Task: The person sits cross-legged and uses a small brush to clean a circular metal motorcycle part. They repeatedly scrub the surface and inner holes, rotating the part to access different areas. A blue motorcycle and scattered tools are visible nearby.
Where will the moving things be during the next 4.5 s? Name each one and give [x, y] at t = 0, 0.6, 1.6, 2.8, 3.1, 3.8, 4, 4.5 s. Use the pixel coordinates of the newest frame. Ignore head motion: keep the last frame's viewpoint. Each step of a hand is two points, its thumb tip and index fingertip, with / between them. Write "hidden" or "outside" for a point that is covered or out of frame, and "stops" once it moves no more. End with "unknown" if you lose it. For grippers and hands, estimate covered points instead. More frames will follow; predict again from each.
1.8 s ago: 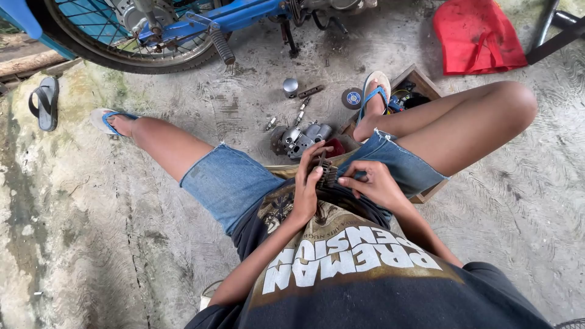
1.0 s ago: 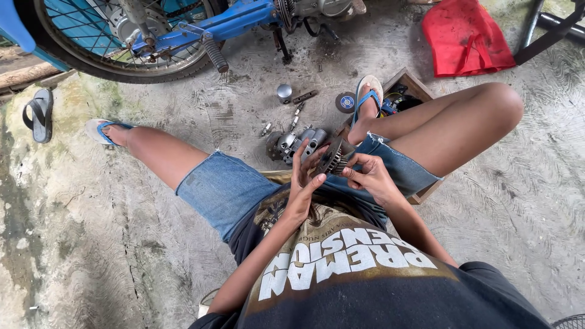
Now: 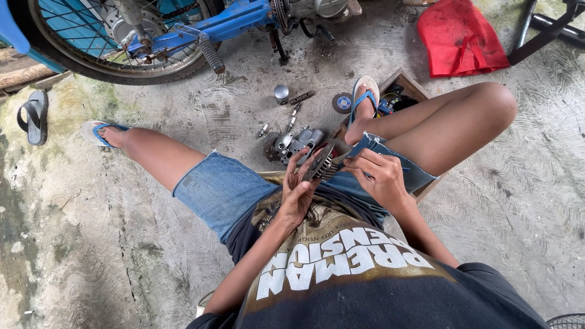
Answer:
round metal gear with disc: [323, 163] [323, 162] [309, 173] [312, 169] [313, 167] [322, 150] [308, 167] [312, 159]
small blue-handled brush: [353, 162] hidden [344, 174] [342, 172] [339, 177] [349, 160] [339, 168] [341, 163]
left hand: [309, 181]/[305, 148] [307, 183]/[303, 135] [288, 165]/[299, 143] [307, 179]/[303, 146] [309, 180]/[303, 144] [305, 168]/[297, 147] [293, 166]/[292, 145] [279, 163]/[300, 154]
right hand: [345, 161]/[346, 164] [330, 176]/[329, 176] [323, 172]/[330, 170] [326, 175]/[329, 175] [324, 177]/[330, 180] [333, 157]/[337, 158] [320, 169]/[325, 166] [324, 162]/[328, 164]

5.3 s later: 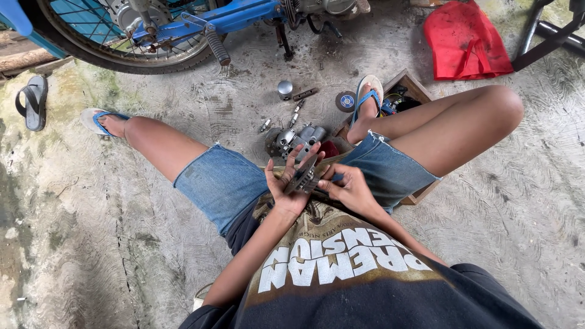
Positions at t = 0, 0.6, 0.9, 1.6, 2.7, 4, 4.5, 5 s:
round metal gear with disc: [304, 175] [315, 149] [305, 161] [313, 155] [305, 165] [318, 152] [302, 182] [314, 147]
small blue-handled brush: [334, 179] [349, 156] [337, 167] [344, 160] [334, 165] [347, 158] [332, 182] [346, 150]
left hand: [272, 158]/[300, 146] [284, 155]/[301, 144] [276, 158]/[297, 143] [287, 161]/[302, 155] [287, 160]/[307, 147] [283, 155]/[303, 137] stops
right hand: [318, 182]/[322, 182] [331, 153]/[336, 153] [320, 167]/[325, 164] [328, 160]/[332, 162] [316, 167]/[322, 169] [327, 152]/[332, 155] [314, 185]/[317, 184] [329, 149]/[331, 149]

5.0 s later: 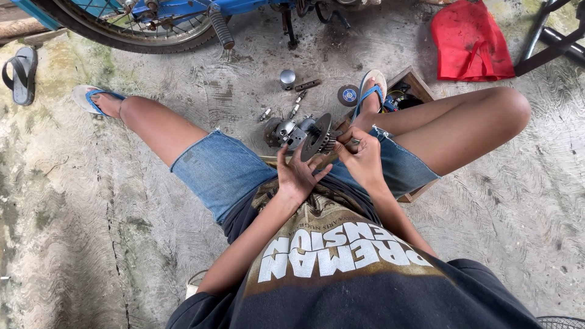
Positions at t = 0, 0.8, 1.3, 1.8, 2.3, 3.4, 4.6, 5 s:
round metal gear with disc: [318, 138] [311, 170] [320, 151] [309, 152] [299, 154] [305, 154] stops
small blue-handled brush: [351, 143] [342, 170] [349, 157] [340, 162] [359, 149] [347, 144] [345, 142] [335, 147]
left hand: [286, 146]/[309, 141] [301, 146]/[320, 138] [326, 156]/[316, 127] [309, 148]/[297, 132] [276, 142]/[308, 141] [283, 137]/[320, 137] [286, 137]/[320, 142] [288, 137]/[320, 143]
right hand: [333, 141]/[336, 141] [323, 173]/[327, 172] [332, 155]/[336, 157] [327, 158]/[327, 154] [354, 149]/[354, 144] [332, 142]/[342, 141] [333, 141]/[339, 138] [327, 147]/[333, 146]

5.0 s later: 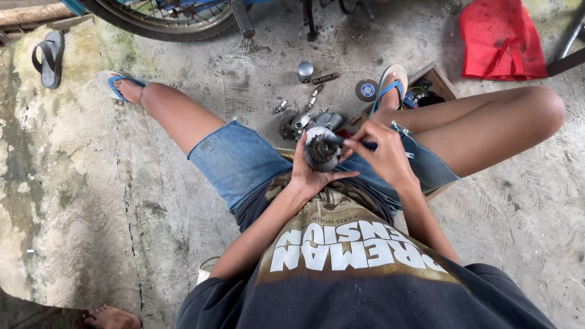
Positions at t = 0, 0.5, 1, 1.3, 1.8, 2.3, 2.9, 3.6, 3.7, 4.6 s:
round metal gear with disc: [322, 149] [324, 149] [323, 150] [323, 151] [325, 152] [332, 158] [336, 160] stops
small blue-handled brush: [353, 143] [347, 158] [368, 136] [366, 138] [380, 135] [370, 163] [366, 155] [391, 121] [376, 141] [371, 140]
left hand: [305, 130]/[337, 138] [307, 129]/[340, 139] [308, 132]/[337, 143] [307, 131]/[338, 144] [307, 132]/[343, 142] [310, 136]/[350, 147] [313, 136]/[357, 152] [325, 147]/[350, 153] [329, 148]/[354, 153] [324, 146]/[348, 153]
right hand: [344, 142]/[351, 141] [341, 160]/[350, 157] [357, 133]/[366, 134] [353, 134]/[361, 138] [372, 131]/[379, 135] [352, 166]/[362, 162] [353, 158]/[362, 152] [362, 129]/[375, 119] [343, 153]/[355, 141] [339, 151]/[350, 142]

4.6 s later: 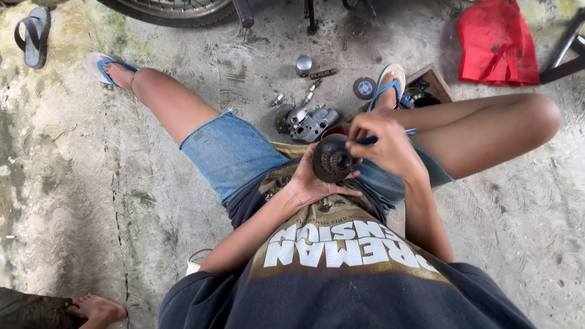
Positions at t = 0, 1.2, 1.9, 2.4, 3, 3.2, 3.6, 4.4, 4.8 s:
round metal gear with disc: [334, 159] [333, 158] [339, 158] [356, 142] [337, 154] [333, 153] [335, 157] stops
small blue-handled brush: [371, 140] [371, 143] [358, 152] [381, 142] [379, 135] [400, 125] [335, 163] [345, 162] [366, 132]
left hand: [322, 143]/[346, 151] [320, 142]/[349, 148] [325, 145]/[338, 139] [325, 145]/[352, 145] [306, 132]/[336, 124] [308, 134]/[335, 129] [323, 132]/[343, 133] [327, 136]/[344, 140] [326, 136]/[343, 141]
right hand: [337, 149]/[349, 140] [352, 142]/[363, 140] [343, 166]/[349, 144] [365, 138]/[372, 141] [354, 141]/[360, 126] [381, 129]/[392, 114] [326, 164]/[349, 167] [329, 169]/[341, 163] [333, 153]/[340, 147]

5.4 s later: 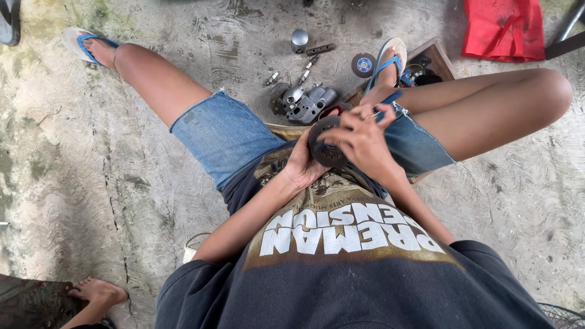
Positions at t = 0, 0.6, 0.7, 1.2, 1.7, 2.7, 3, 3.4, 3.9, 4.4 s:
small blue-handled brush: [367, 115] [382, 99] [357, 114] [380, 108] [367, 118] [373, 110] [382, 105] [380, 102] [349, 125] [380, 97]
right hand: [322, 140]/[324, 140] [344, 116]/[338, 118] [323, 144]/[322, 145] [344, 127]/[346, 127] [321, 149]/[324, 140] [327, 135]/[330, 133] [333, 129]/[337, 126] [333, 125]/[335, 122] [317, 155]/[320, 149] [339, 119]/[342, 115]

